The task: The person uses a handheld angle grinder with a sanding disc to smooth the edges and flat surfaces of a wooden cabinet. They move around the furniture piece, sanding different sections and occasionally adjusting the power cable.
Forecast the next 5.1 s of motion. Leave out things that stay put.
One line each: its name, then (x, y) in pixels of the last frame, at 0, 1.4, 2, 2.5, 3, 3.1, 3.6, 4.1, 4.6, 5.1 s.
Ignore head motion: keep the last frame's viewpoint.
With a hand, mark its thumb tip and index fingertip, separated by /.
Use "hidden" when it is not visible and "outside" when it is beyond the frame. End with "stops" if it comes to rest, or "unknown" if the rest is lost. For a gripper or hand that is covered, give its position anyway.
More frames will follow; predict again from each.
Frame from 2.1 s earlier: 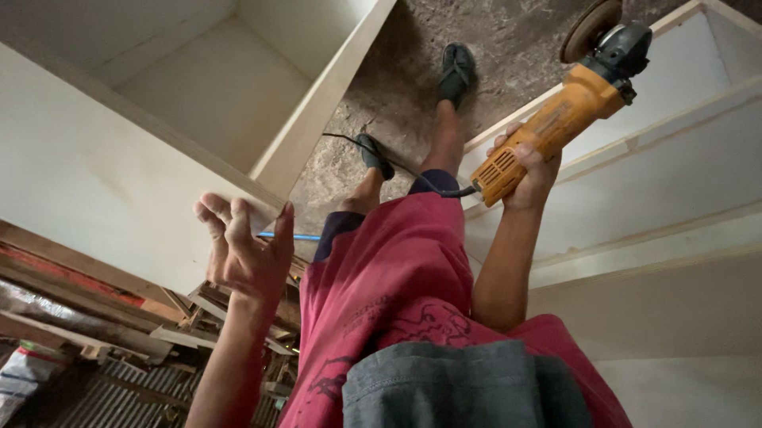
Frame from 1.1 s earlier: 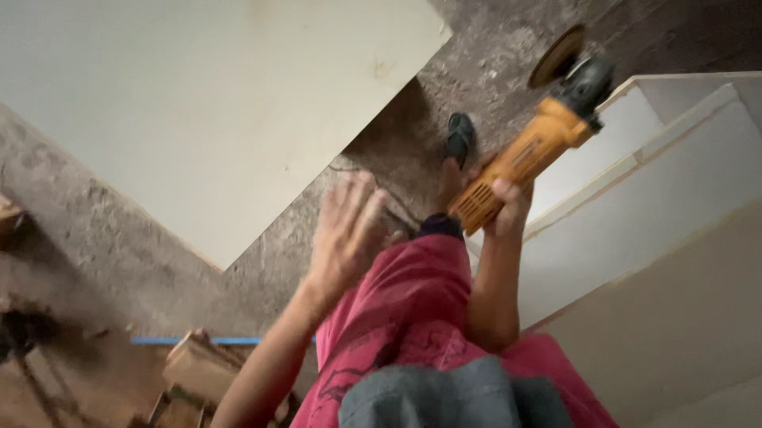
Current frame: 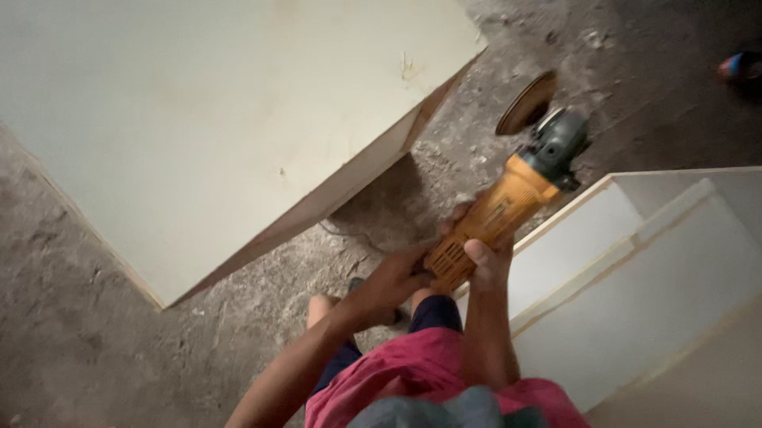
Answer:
orange angle grinder with sanding disc: (514, 194) (499, 108) (476, 85) (460, 94) (457, 93) (464, 91) (460, 91) (508, 97) (440, 113) (461, 94)
black power cable: (355, 238) (407, 224) (415, 209) (421, 215) (426, 215) (428, 214) (424, 213) (431, 214) (435, 218) (433, 211)
left hand: (429, 284)/(440, 247) (467, 182)/(457, 126) (461, 171)/(434, 107) (459, 176)/(427, 116) (464, 171)/(429, 116) (464, 170)/(435, 115) (461, 170)/(433, 113) (485, 173)/(467, 119) (460, 174)/(422, 125) (462, 165)/(431, 111)
right hand: (467, 240)/(483, 188) (452, 150)/(469, 114) (440, 140)/(453, 96) (432, 151)/(444, 105) (433, 148)/(444, 106) (438, 150)/(448, 105) (433, 143)/(447, 95) (468, 147)/(483, 108) (421, 169)/(430, 120) (435, 149)/(453, 102)

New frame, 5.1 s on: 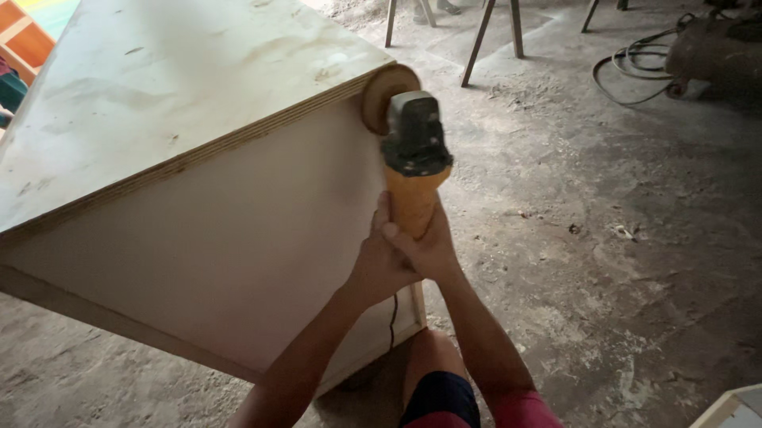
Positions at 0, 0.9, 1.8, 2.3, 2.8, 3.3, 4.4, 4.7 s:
orange angle grinder with sanding disc: (414, 170) (419, 170) (400, 176) (410, 177) (394, 179) (387, 180) (425, 162) (399, 174)
left hand: (435, 268)/(387, 191) (445, 264)/(396, 185) (430, 261)/(399, 207) (438, 263)/(408, 200) (432, 264)/(400, 204) (428, 256)/(388, 198) (448, 259)/(421, 196) (432, 264)/(410, 210)
right hand: (387, 224)/(410, 182) (393, 223)/(410, 181) (377, 232)/(388, 193) (387, 226)/(410, 185) (376, 234)/(393, 189) (368, 237)/(381, 192) (399, 217)/(418, 176) (375, 232)/(389, 190)

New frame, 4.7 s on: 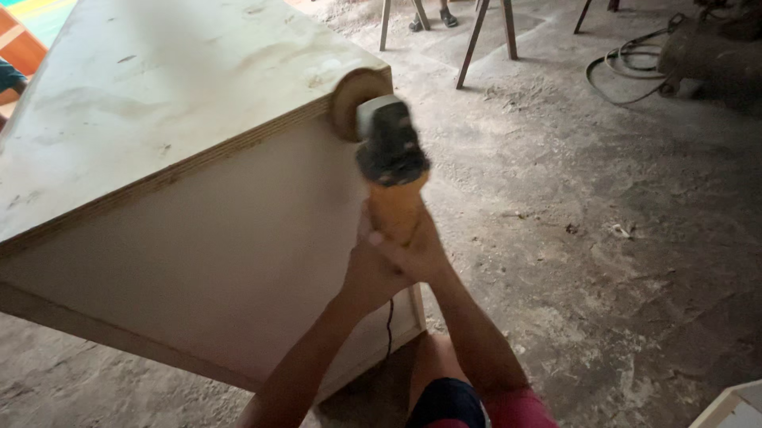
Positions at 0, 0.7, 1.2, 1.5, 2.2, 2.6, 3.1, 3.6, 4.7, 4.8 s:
orange angle grinder with sanding disc: (393, 178) (398, 179) (465, 172) (413, 166) (489, 194) (508, 210) (504, 267) (521, 298) (536, 313) (535, 316)
black power cable: (389, 328) (394, 329) (393, 336) (391, 331) hidden hidden (374, 338) (431, 383) (399, 367) (398, 367)
left hand: (428, 269)/(405, 215) (436, 265)/(388, 196) (455, 276)/(422, 190) (441, 268)/(387, 191) (445, 300)/(443, 245) (443, 348)/(453, 281) (260, 292)/(260, 207) (299, 187)/(273, 130) (183, 213)/(109, 178) (154, 232)/(79, 186)
right hand: (369, 237)/(383, 195) (377, 235)/(395, 187) (425, 222)/(437, 187) (389, 227)/(401, 184) (456, 236)/(453, 221) (463, 246)/(470, 227) (469, 285)/(485, 279) (494, 311)/(498, 321) (516, 324)/(521, 337) (515, 325)/(516, 343)

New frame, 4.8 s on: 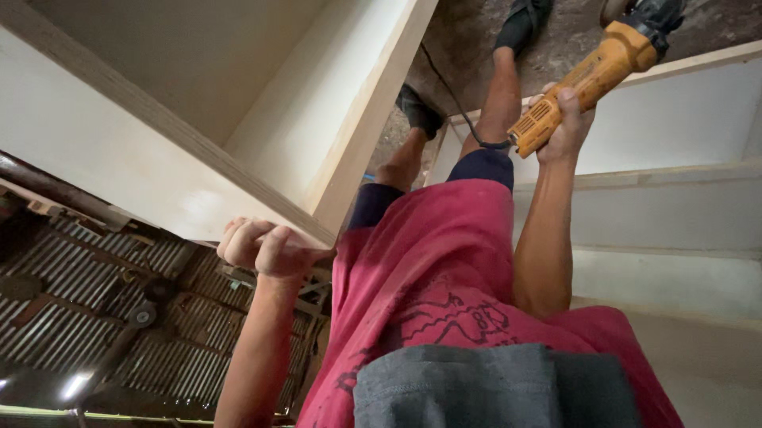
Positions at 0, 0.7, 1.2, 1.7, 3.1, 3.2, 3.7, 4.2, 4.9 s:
orange angle grinder with sanding disc: (598, 71) (516, 84) (550, 102) (551, 119) (447, 180) (438, 176) (417, 184) (353, 212) (392, 389)
black power cable: (454, 97) (390, 102) (412, 110) (432, 117) (365, 199) (361, 193) (354, 179) (267, 216) (317, 280)
left hand: (335, 247)/(279, 231) (261, 251)/(196, 254) (267, 218)/(215, 211) (294, 206)/(247, 198) (368, 200)/(368, 195) (365, 200)/(367, 193) (354, 179)/(356, 172) (255, 217)/(251, 213) (321, 284)/(326, 281)
right hand: (565, 92)/(566, 80) (489, 104)/(496, 91) (524, 115)/(524, 108) (523, 134)/(537, 118) (426, 187)/(443, 166) (419, 181)/(428, 167) (398, 190)/(406, 179) (341, 222)/(345, 203) (362, 396)/(390, 361)

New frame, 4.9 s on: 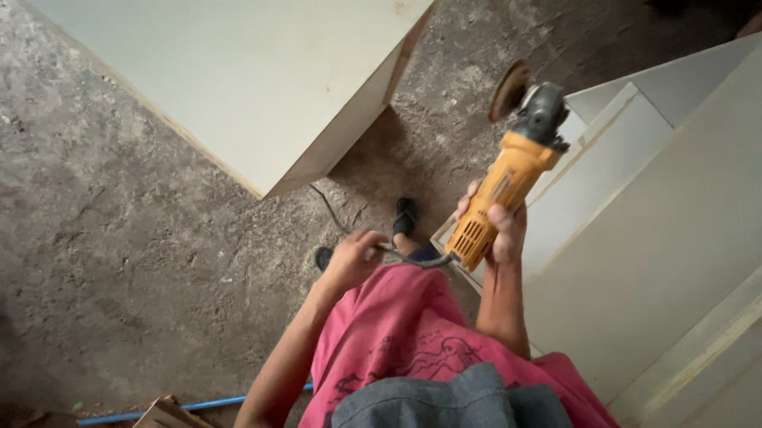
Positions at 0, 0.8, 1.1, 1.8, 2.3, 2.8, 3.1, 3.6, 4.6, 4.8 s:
orange angle grinder with sanding disc: (512, 172) (517, 142) (540, 86) (503, 24) (483, 35) (447, 32) (430, 41) (450, 23) (449, 21) (434, 23)
black power cable: (375, 246) (346, 205) (379, 180) (369, 146) (431, 106) hidden hidden hidden hidden hidden
left hand: (381, 253)/(385, 240) (462, 258)/(456, 195) (490, 202)/(483, 164) (455, 120)/(453, 97) (448, 117)/(423, 57) (455, 89)/(423, 50) (444, 86)/(407, 54) (456, 70)/(429, 36) (455, 68)/(426, 34) (448, 71)/(416, 41)
right hand: (492, 208)/(491, 172) (487, 195)/(481, 161) (514, 139)/(506, 90) (475, 80)/(473, 44) (450, 82)/(452, 61) (427, 71)/(423, 42) (416, 90)/(417, 52) (425, 71)/(433, 34) (429, 62)/(429, 31) (415, 68)/(414, 45)

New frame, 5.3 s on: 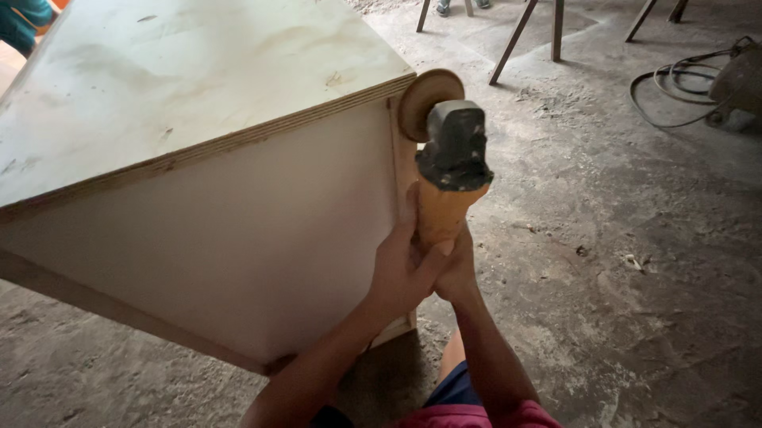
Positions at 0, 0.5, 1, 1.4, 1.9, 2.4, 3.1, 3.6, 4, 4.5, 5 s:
orange angle grinder with sanding disc: (450, 184) (425, 190) (447, 186) (380, 202) (433, 191) (402, 199) (376, 207) (431, 186) (415, 190) (462, 207) (420, 192)
left hand: (447, 239)/(414, 182) (426, 248)/(387, 199) (442, 245)/(407, 190) (393, 257)/(375, 218) (431, 245)/(400, 193) (410, 250)/(389, 208) (391, 258)/(370, 217) (429, 245)/(414, 204) (421, 244)/(400, 200) (454, 260)/(424, 202) (417, 245)/(381, 193)
right hand: (417, 236)/(428, 206) (400, 245)/(410, 211) (421, 237)/(430, 205) (365, 269)/(384, 213) (402, 251)/(420, 209) (375, 264)/(395, 211) (362, 264)/(382, 214) (398, 241)/(414, 204) (385, 251)/(404, 205) (423, 254)/(438, 222) (388, 249)/(406, 209)

